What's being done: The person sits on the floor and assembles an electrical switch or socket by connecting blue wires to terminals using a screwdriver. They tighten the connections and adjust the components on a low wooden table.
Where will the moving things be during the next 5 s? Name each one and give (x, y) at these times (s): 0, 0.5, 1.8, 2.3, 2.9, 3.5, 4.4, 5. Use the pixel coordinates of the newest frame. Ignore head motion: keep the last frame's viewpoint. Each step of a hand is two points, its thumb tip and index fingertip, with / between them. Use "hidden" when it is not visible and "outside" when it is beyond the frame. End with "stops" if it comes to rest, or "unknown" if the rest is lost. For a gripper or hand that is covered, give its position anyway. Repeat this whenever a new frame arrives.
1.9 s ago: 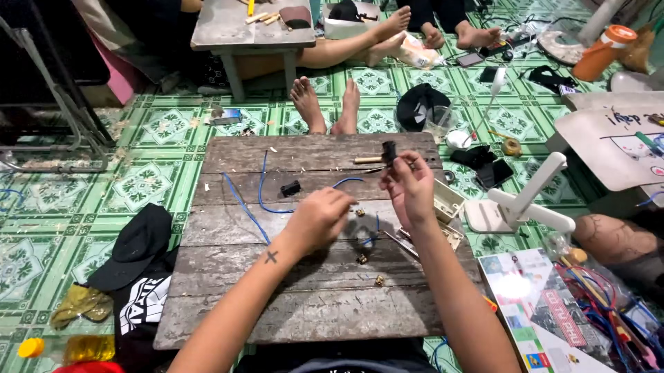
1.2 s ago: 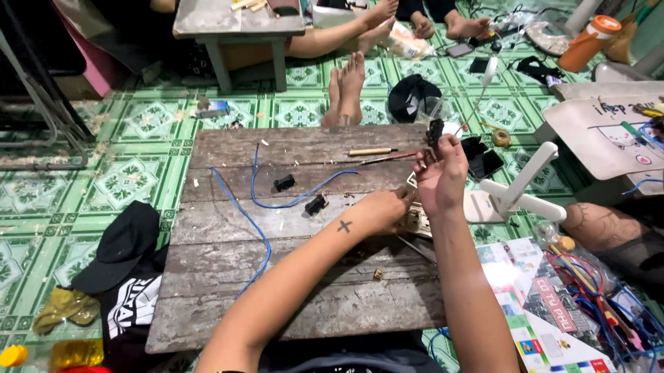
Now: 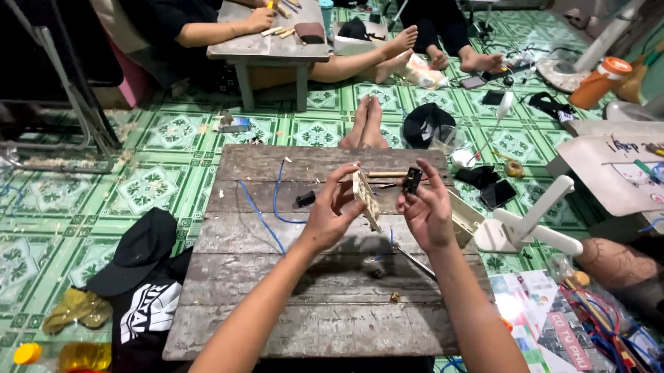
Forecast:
cream plastic socket faceplate: (366, 199) (344, 209) (352, 206) (363, 212) stops
small black switch module: (412, 180) (383, 196) (389, 191) (384, 198) (360, 215) stops
left hand: (370, 203)/(360, 167) (332, 180)/(353, 172) (327, 180)/(368, 177) (336, 183)/(375, 193) (342, 184)/(377, 209) (339, 182)/(375, 211) (337, 186)/(359, 197) (344, 185)/(354, 192)
right hand: (419, 189)/(421, 162) (390, 204)/(387, 178) (395, 200)/(395, 179) (382, 202)/(387, 180) (358, 223)/(358, 204) stops

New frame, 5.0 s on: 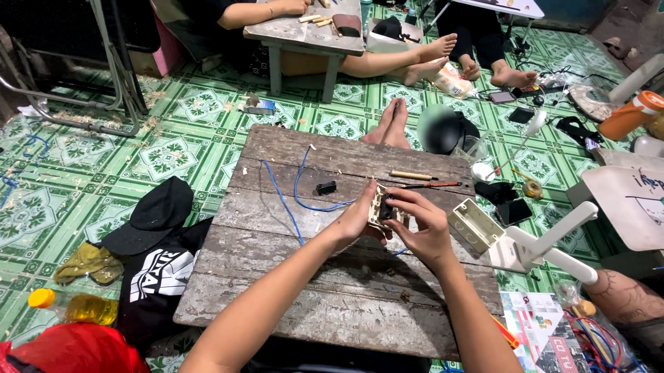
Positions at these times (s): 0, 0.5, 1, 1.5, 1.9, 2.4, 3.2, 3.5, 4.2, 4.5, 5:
small black switch module: (386, 208) (386, 208) (386, 208) (404, 193) (413, 191) (411, 191) (414, 192) (416, 188) (418, 188) (412, 186) (395, 197)
left hand: (374, 177)/(379, 186) (370, 180)/(383, 188) (364, 178)/(392, 200) (363, 172)/(392, 190) (363, 172)/(393, 191) (364, 175)/(391, 193) (369, 177)/(393, 195) (368, 177)/(390, 194) (363, 173)/(390, 192) (361, 172)/(390, 189) (367, 171)/(392, 199)
right hand: (384, 219)/(386, 201) (383, 218)/(387, 201) (381, 218)/(389, 201) (405, 203)/(407, 187) (428, 193)/(413, 186) (415, 196)/(418, 190) (416, 195)/(420, 189) (424, 192)/(422, 184) (436, 189)/(418, 175) (429, 191)/(415, 170) (389, 212)/(401, 185)

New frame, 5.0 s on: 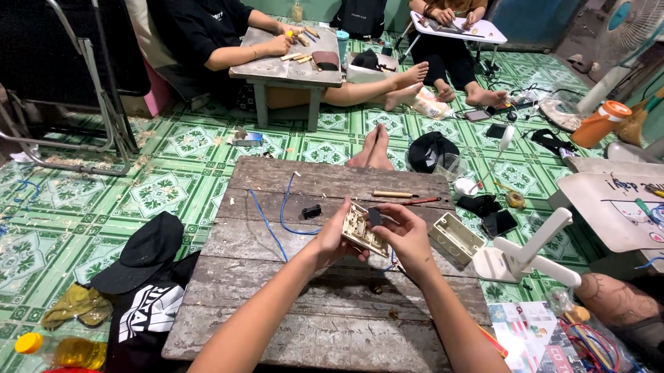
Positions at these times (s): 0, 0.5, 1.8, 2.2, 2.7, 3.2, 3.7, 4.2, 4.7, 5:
cream plastic socket faceplate: (365, 230) (368, 231) (369, 231) (371, 228) (374, 229) (372, 226) (377, 226) (350, 188) (347, 184) (349, 201)
small black switch module: (375, 218) (365, 225) (364, 227) (367, 225) (367, 227) (365, 224) (367, 222) (342, 196) (338, 196) (340, 210)
left hand: (346, 195)/(374, 220) (353, 197)/(377, 229) (349, 202)/(375, 225) (350, 198)/(380, 217) (338, 205)/(357, 215) (377, 228)/(380, 229) (378, 230)/(383, 207) (358, 199)/(349, 171) (351, 201)/(352, 173) (351, 219)/(353, 200)
right hand: (370, 232)/(379, 205) (360, 242)/(368, 213) (358, 238)/(365, 214) (357, 236)/(366, 212) (359, 239)/(368, 214) (357, 241)/(363, 215) (386, 223)/(388, 209) (378, 234)/(375, 232) (368, 264)/(365, 262) (363, 266)/(364, 260)

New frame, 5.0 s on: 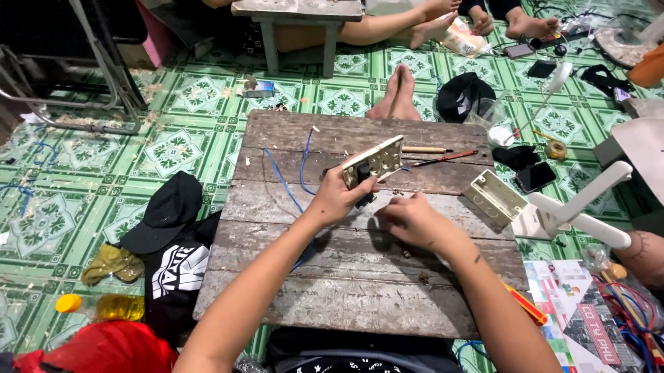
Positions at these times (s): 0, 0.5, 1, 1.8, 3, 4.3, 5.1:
cream plastic socket faceplate: (373, 162) (370, 166) (380, 176) (392, 197) (391, 199) (382, 213) (367, 221)
small black switch module: (363, 172) (358, 171) (365, 177) (377, 192) (378, 194) (371, 202) (352, 212)
yellow and red handled screwdriver: (502, 286) (502, 286) (502, 286) (502, 286) (502, 286) (502, 286) (522, 278)
left hand: (376, 183)/(377, 160) (371, 178)/(370, 152) (383, 182)/(375, 172) (388, 202)/(381, 190) (397, 205)/(390, 194) (380, 208)/(357, 192) (356, 215)/(351, 199)
right hand: (387, 230)/(388, 224) (358, 232)/(357, 228) (393, 196)/(392, 194) (391, 188)/(389, 187) (389, 190)/(391, 187) (481, 251)/(480, 236) (524, 293)/(529, 281)

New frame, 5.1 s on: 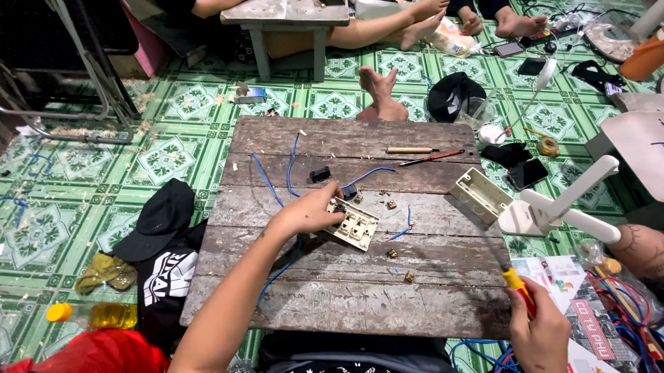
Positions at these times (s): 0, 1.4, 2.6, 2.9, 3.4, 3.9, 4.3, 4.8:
cream plastic socket faceplate: (351, 224) (335, 215) (335, 215) (335, 215) (335, 215) (335, 215) (335, 215) (337, 225)
yellow and red handled screwdriver: (510, 277) (426, 270) (407, 271) (405, 272) (410, 257) (413, 248) (419, 195) (340, 160)
left hand: (343, 217)/(339, 202) (394, 247)/(370, 254) (388, 276)/(370, 275) (389, 279)/(369, 280) (393, 261)/(390, 257) (376, 238)/(358, 240) (358, 214)/(373, 184) (328, 220)/(335, 202)
right hand: (514, 291)/(519, 279) (426, 289)/(443, 264) (427, 294)/(421, 263) (423, 291)/(419, 265) (433, 276)/(425, 250) (427, 263)/(423, 235) (453, 198)/(480, 173) (350, 147)/(353, 120)

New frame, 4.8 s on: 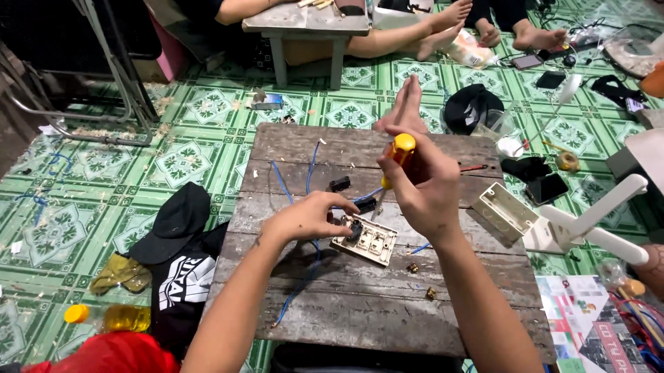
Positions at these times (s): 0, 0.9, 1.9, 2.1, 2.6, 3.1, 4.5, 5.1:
cream plastic socket faceplate: (365, 238) (368, 240) (367, 240) (368, 240) (367, 240) (366, 241) (364, 241) (353, 230)
yellow and red handled screwdriver: (389, 176) (376, 183) (378, 185) (381, 186) (380, 190) (377, 196) stops
left hand: (351, 231)/(358, 212) (351, 246)/(360, 219) (349, 247)/(358, 221) (350, 246)/(360, 221) (349, 247)/(359, 221) (350, 247)/(359, 221) (375, 210)/(369, 196) (374, 219)/(373, 202)
right hand: (382, 159)/(388, 131) (365, 164)/(375, 133) (378, 172)/(390, 135) (388, 172)/(394, 135) (386, 176)/(388, 150) (379, 182)/(384, 160) (383, 177)/(376, 150) (379, 179)/(380, 143)

